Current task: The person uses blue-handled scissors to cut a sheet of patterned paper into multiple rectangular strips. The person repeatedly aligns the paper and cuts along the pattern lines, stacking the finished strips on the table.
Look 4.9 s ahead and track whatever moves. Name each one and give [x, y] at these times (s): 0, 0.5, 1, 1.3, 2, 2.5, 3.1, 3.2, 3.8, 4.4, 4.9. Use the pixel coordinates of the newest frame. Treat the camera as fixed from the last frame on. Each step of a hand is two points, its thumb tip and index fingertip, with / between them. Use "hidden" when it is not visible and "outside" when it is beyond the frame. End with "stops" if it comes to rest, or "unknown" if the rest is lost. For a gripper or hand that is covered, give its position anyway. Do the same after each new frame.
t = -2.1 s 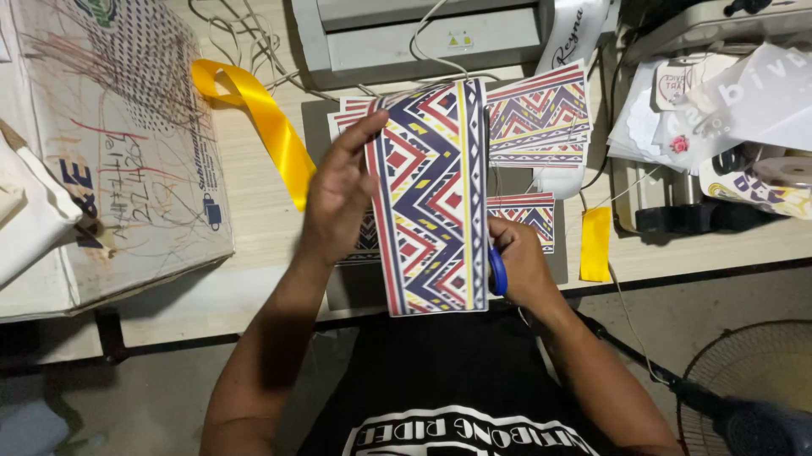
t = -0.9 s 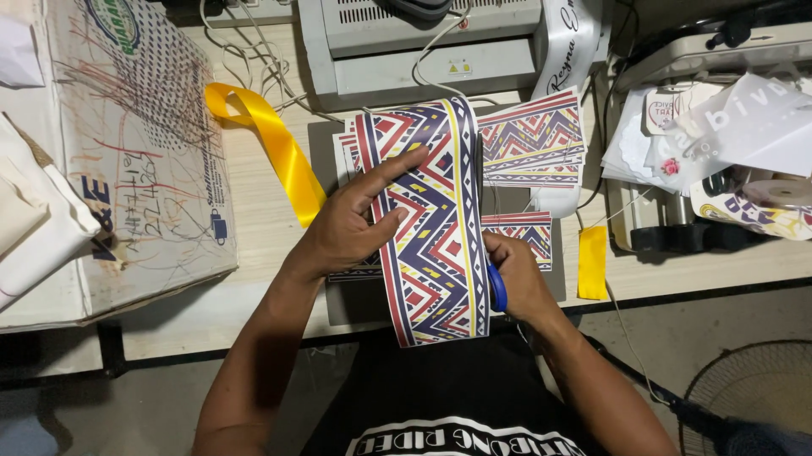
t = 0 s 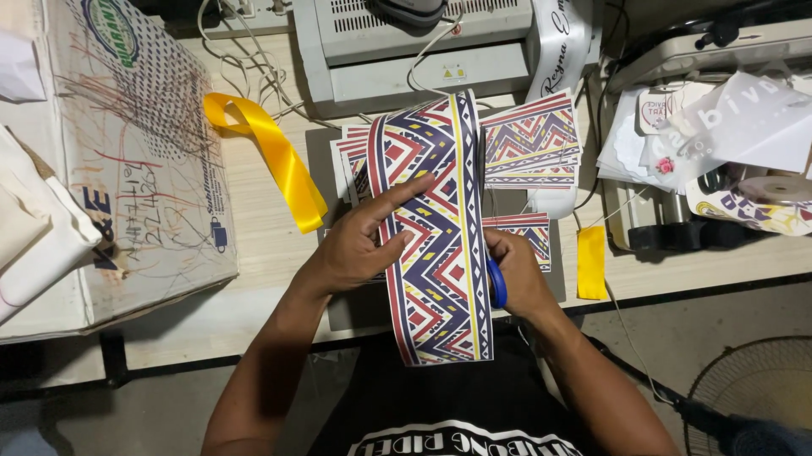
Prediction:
blue-handled scissors: [491, 260] [490, 263] [491, 263] [491, 265] [491, 265] [492, 258] [492, 257] [489, 248] [483, 228] stops
zigzag patterned paper strip: [433, 215] [430, 199] [426, 163] [422, 168] [421, 167] [427, 177] [429, 176] [427, 175] [422, 161] [419, 181] [418, 181]
left hand: [411, 236]/[426, 180] [397, 178]/[406, 143] [415, 198]/[421, 133] [416, 204]/[416, 137] [415, 209]/[414, 143] [421, 232]/[423, 169] [425, 238]/[426, 176] [416, 232]/[416, 169] [416, 186]/[428, 125] [406, 208]/[419, 146] [406, 210]/[418, 146]
right hand: [455, 265]/[452, 243] [455, 266]/[452, 244] [453, 278]/[452, 251] [454, 281]/[451, 246] [452, 279]/[450, 249] [452, 277]/[452, 237] [452, 270]/[451, 243] [458, 259]/[454, 244] [457, 261]/[467, 262] stops

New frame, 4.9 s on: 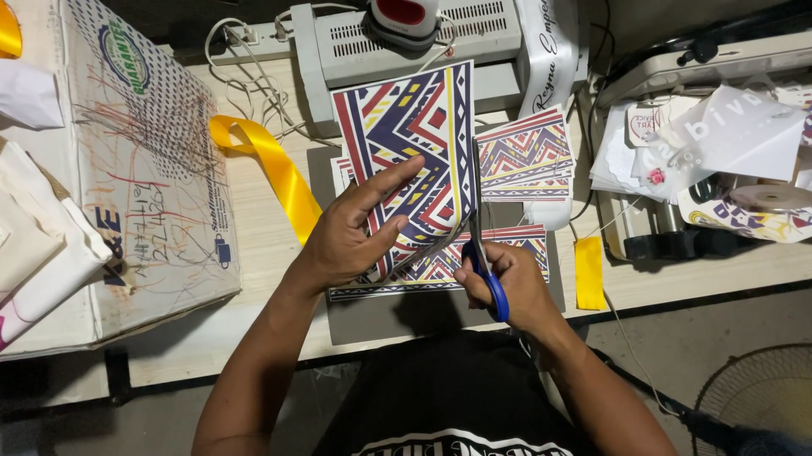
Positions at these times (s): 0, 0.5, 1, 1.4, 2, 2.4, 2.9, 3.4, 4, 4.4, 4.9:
blue-handled scissors: [480, 243] [487, 240] [486, 240] [490, 237] [491, 234] [515, 208] [520, 219] [554, 223] [547, 217] [507, 234] [491, 234]
zigzag patterned paper strip: [416, 196] [430, 209] [428, 213] [436, 215] [436, 220] [418, 208] [347, 177] [429, 258] [430, 269] stops
zigzag patterned paper strip: [520, 149] [520, 149] [520, 149] [520, 149] [520, 149] [520, 149] [520, 149] [520, 149] [520, 149] [520, 149] [430, 177]
left hand: [405, 224]/[416, 164] [414, 238]/[430, 182] [416, 240]/[431, 184] [417, 246]/[434, 189] [419, 247]/[435, 193] [415, 238]/[425, 180] [321, 172]/[268, 114] [344, 282]/[345, 268] [352, 243]/[346, 228] [359, 194]/[340, 171] [355, 188]/[347, 184]
right hand: [457, 273]/[467, 279] [460, 270]/[467, 268] [460, 266]/[465, 272] [462, 267]/[468, 269] [461, 251]/[465, 259] [470, 239]/[484, 206] [498, 251]/[492, 224] [533, 243]/[539, 239] [543, 243]/[554, 224] [499, 253]/[508, 237] [476, 257]/[489, 246]

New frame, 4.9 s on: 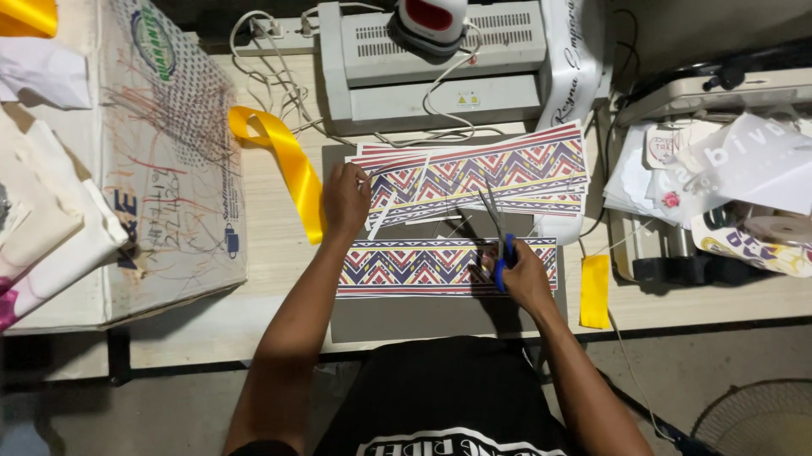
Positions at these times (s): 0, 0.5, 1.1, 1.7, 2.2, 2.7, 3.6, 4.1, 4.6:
blue-handled scissors: [501, 238] [525, 220] [545, 210] [504, 160] [585, 210] [555, 201] [492, 219] [451, 249] [459, 248]
zigzag patterned paper strip: [469, 172] [465, 122] [418, 238] [426, 226] [421, 185] [424, 178] [423, 184] [392, 164] [387, 164]
left hand: [368, 182]/[361, 179] [363, 172]/[353, 170] [273, 172]/[252, 166] [285, 156]/[264, 156] [270, 153]/[258, 147] [338, 197]/[345, 187] [442, 211]/[425, 182] [417, 191]/[409, 173] [427, 192]/[423, 176]
right hand: [485, 260]/[498, 250] [499, 235]/[510, 231] [528, 209]/[517, 209] [467, 224]/[451, 217] [553, 215]/[562, 210] [526, 205]/[531, 211] [464, 236]/[469, 228] [431, 287]/[437, 279] [438, 282]/[442, 281]

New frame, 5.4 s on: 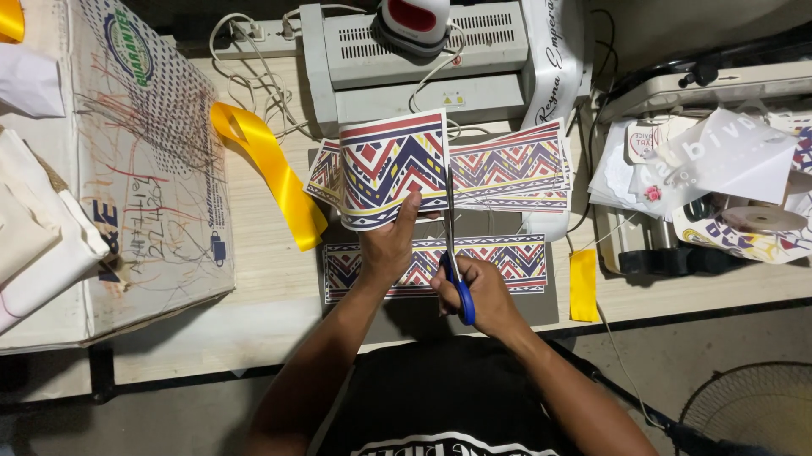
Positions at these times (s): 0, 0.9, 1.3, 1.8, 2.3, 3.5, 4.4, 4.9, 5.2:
blue-handled scissors: [452, 251] [462, 242] [462, 241] [469, 237] [469, 238] [485, 218] [452, 248] stops
zigzag patterned paper strip: [378, 171] [388, 182] [389, 184] [395, 190] [396, 191] [404, 183] [396, 159] stops
left hand: [417, 201]/[415, 184] [431, 214]/[430, 200] [432, 213]/[431, 197] [437, 222]/[438, 208] [437, 223]/[438, 210] [432, 212]/[433, 204] [427, 192]/[430, 182] [427, 193]/[428, 181] [400, 189]/[406, 180]
right hand: [434, 282]/[437, 288] [438, 270]/[446, 276] [441, 264]/[448, 276] [442, 259]/[451, 268] [443, 257]/[451, 270] [458, 247]/[456, 237] [433, 281]/[438, 281] stops

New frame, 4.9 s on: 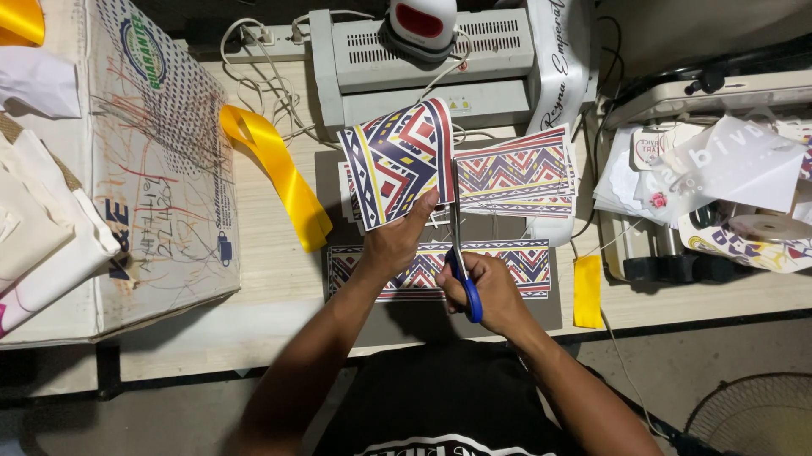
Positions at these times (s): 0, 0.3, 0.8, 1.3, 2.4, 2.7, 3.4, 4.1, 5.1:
blue-handled scissors: [457, 251] [458, 250] [463, 252] [464, 252] [475, 250] [478, 250] [477, 257] [478, 261] [482, 254]
zigzag patterned paper strip: [400, 158] [404, 161] [410, 172] [411, 171] [424, 181] [427, 181] [422, 172] [419, 184] [430, 198]
left hand: [433, 195]/[434, 185] [407, 192]/[413, 183] [423, 228]/[426, 213] [420, 231]/[428, 215] [432, 246]/[433, 229] [338, 243]/[401, 198] [425, 187]/[406, 152] [421, 205]/[404, 169] [425, 222]/[412, 185]
right hand: [437, 278]/[443, 286] [439, 277]/[445, 285] [441, 277]/[446, 283] [442, 274]/[449, 286] [448, 265]/[454, 277] [451, 265]/[453, 272] [451, 274]/[451, 275] [450, 275]/[450, 278] [450, 269]/[450, 269]

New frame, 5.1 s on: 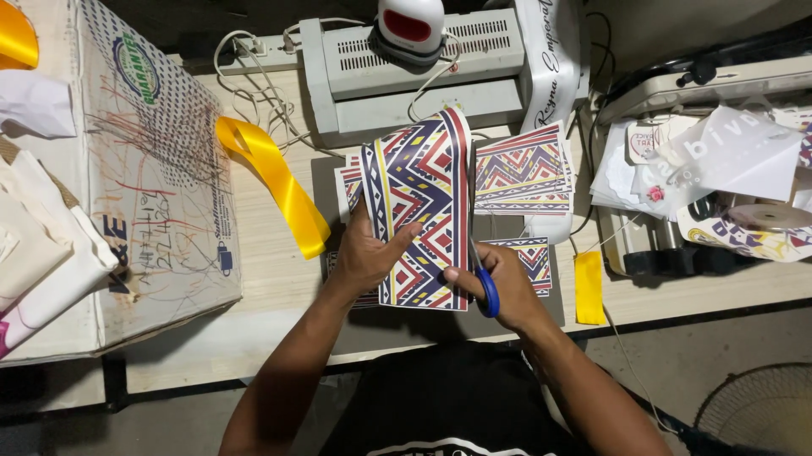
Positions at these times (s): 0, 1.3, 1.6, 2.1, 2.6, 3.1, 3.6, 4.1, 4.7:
left hand: [416, 226]/[402, 190] [412, 193]/[398, 165] [411, 201]/[396, 164] [406, 202]/[392, 165] [407, 204]/[392, 165] [414, 220]/[404, 188] [412, 218]/[403, 185] [419, 233]/[411, 203] [416, 234]/[409, 196]
right hand: [444, 272]/[445, 272] [449, 281]/[452, 279] [446, 281]/[446, 270] [443, 279]/[447, 278] [442, 280]/[447, 281] [447, 274]/[448, 266] [444, 268]/[448, 272] [448, 263]/[443, 254] [443, 259]/[444, 261]

